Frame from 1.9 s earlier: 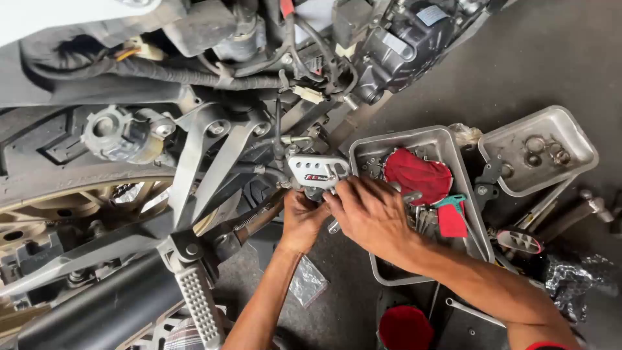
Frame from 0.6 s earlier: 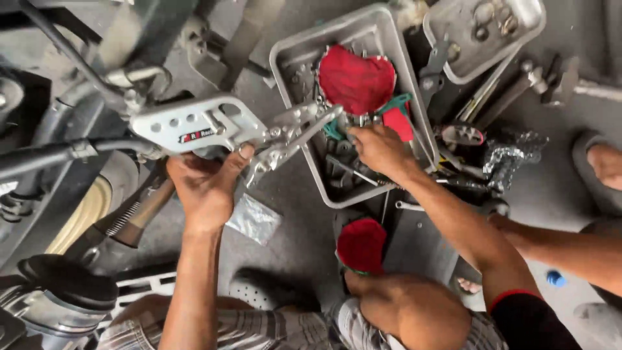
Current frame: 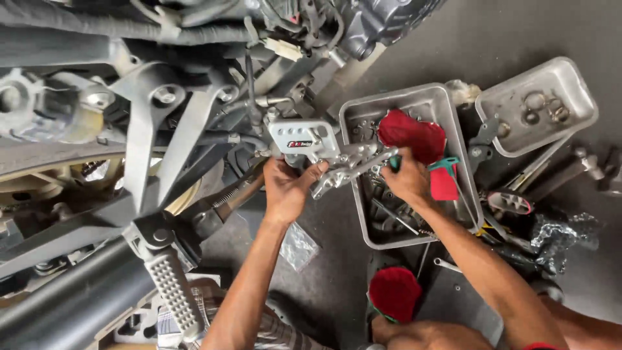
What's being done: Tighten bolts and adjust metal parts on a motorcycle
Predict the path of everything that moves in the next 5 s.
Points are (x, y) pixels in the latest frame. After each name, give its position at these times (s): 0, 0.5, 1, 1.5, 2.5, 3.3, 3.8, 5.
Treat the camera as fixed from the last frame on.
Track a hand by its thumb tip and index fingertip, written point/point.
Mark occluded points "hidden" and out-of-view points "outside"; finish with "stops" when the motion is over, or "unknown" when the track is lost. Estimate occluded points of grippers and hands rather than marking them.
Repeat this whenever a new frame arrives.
long teal T-handle hex key: (445, 165) (445, 165) (445, 165) (474, 180) (400, 260) (436, 242) (379, 283) (393, 297)
small teal T-handle hex key: (394, 162) (393, 200) (379, 204) stops
left hand: (324, 168)/(312, 157) (324, 171)/(312, 151) (332, 166)/(317, 142) (322, 159)/(310, 159) (329, 164)/(316, 148) (326, 164)/(313, 148) (330, 166)/(318, 155) (331, 170)/(318, 163)
right hand: (385, 168)/(397, 158) (398, 210)/(386, 183) (439, 155)/(444, 135) (478, 189)/(491, 193) (417, 252)/(406, 244) (449, 262)/(466, 262) (395, 321)/(416, 268) (411, 306)/(434, 285)

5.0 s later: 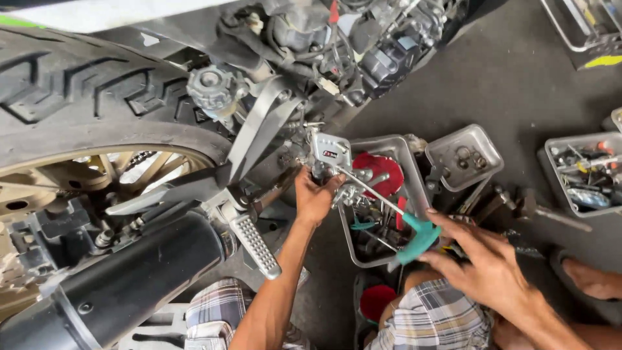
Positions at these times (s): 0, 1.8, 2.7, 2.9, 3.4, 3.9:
silver rearset bracket with heel plate and pedal: (336, 163) (313, 172) (339, 165) stops
long teal T-handle hex key: (418, 235) outside (433, 231) (432, 227) (413, 254) (422, 227)
left hand: (343, 175)/(332, 170) (322, 184)/(307, 180) (346, 179)/(334, 181) (348, 180)/(337, 178) (348, 181)/(344, 169) (348, 181)/(343, 164)
right hand: (426, 251)/(442, 226) outside (436, 247)/(442, 231) (434, 240)/(438, 224) (418, 262)/(396, 266) (420, 254)/(418, 228)

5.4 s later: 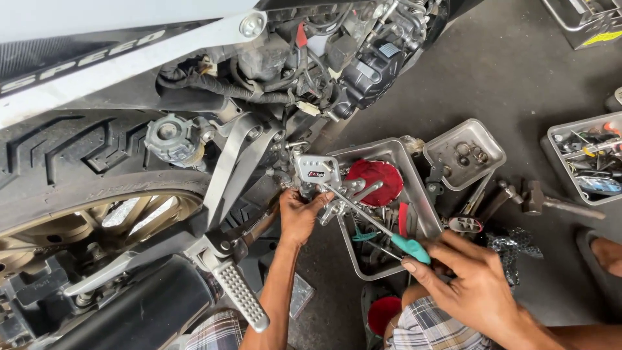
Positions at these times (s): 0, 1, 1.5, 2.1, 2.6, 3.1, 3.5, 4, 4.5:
silver rearset bracket with heel plate and pedal: (325, 179) (323, 178) (324, 176) (323, 176) (326, 183) (323, 223) (311, 232) (325, 234) (319, 239)
long teal T-handle hex key: (410, 248) (412, 246) (416, 247) (418, 242) (464, 222) (402, 232) (406, 235) (410, 238) (410, 238)
round red cloth: (375, 181) (375, 181) (375, 181) (375, 181) (375, 181) (375, 181) (378, 175) (373, 179) (399, 154)
left hand: (333, 192)/(318, 202) (332, 191)/(325, 192) (333, 189)/(324, 194) (332, 189)/(315, 201) (334, 197)/(329, 191) (326, 234)/(322, 216) (292, 247)/(292, 211) (277, 218)/(325, 222) (278, 221)/(321, 230)
right hand: (407, 268)/(415, 239) (440, 229)/(416, 273) (429, 256)/(439, 220) (423, 246)/(409, 213) (457, 230)/(456, 217) (406, 230)/(403, 217) (359, 194)/(359, 179) (378, 198)/(378, 190) (405, 168)/(406, 155)

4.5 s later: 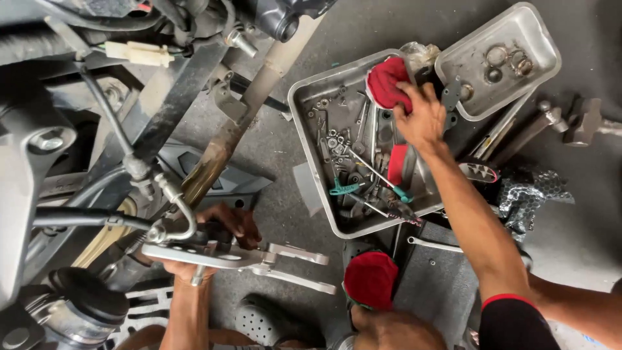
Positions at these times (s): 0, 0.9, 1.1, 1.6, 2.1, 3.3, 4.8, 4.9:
silver rearset bracket with heel plate and pedal: (228, 260) (231, 260) (228, 270) (216, 281) (222, 246) (218, 250) (213, 257) (217, 246)
round red cloth: (389, 83) (388, 105) (377, 153) stops
left hand: (148, 254)/(240, 236) (159, 251)/(239, 238) (151, 258)/(233, 246) (132, 266)/(227, 252) (165, 226)/(225, 206) (146, 228)/(202, 207) (147, 228)/(199, 213) (155, 224)/(196, 194)
right hand: (399, 101)/(400, 82) (380, 129)/(383, 119) (350, 110)/(346, 101) (321, 132)/(309, 129) (220, 278)/(215, 250) (219, 270)/(209, 248) (215, 278)/(202, 253) (219, 267)/(208, 247)

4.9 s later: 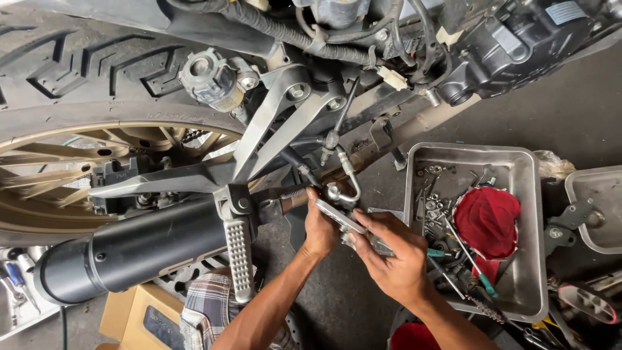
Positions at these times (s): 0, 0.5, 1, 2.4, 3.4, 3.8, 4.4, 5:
silver rearset bracket with heel plate and pedal: (350, 224) (366, 205) (373, 206) (387, 202) (387, 202) (388, 202) (388, 199) (391, 193)
left hand: (309, 188)/(342, 183) (367, 212)/(364, 185) (369, 210)/(359, 179) (364, 194)/(351, 170) (367, 196)/(347, 166) (346, 175)/(362, 172) (349, 183)/(380, 185) (386, 193)/(375, 172)
right hand: (354, 236)/(358, 216) (380, 208)/(379, 191) (387, 199)/(384, 184) (397, 191)/(396, 169) (395, 191)/(392, 171) (396, 190)/(393, 171) (396, 183)/(394, 162) (400, 178)/(396, 159)

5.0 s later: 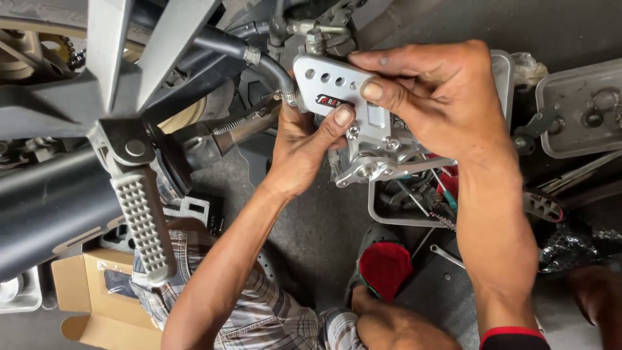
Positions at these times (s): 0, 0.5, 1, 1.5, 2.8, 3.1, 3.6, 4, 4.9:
silver rearset bracket with heel plate and pedal: (354, 112) (354, 112) (351, 115) (340, 121) (342, 130) (339, 133) (339, 151) (327, 174) (317, 179)
left hand: (346, 113)/(333, 85) (344, 107)/(330, 83) (340, 101)/(329, 95) (345, 104)/(328, 92) (334, 111)/(327, 90) (333, 119)/(331, 93) (329, 145)/(331, 115) (285, 153)/(315, 131) (221, 98)/(303, 155)
right hand: (364, 89)/(359, 60) (365, 93)/(358, 63) (362, 100)/(356, 70) (356, 101)/(348, 73) (364, 79)/(350, 72) (358, 91)/(346, 82) (355, 116)/(349, 106) (390, 160)/(379, 160) (371, 213)/(366, 180)

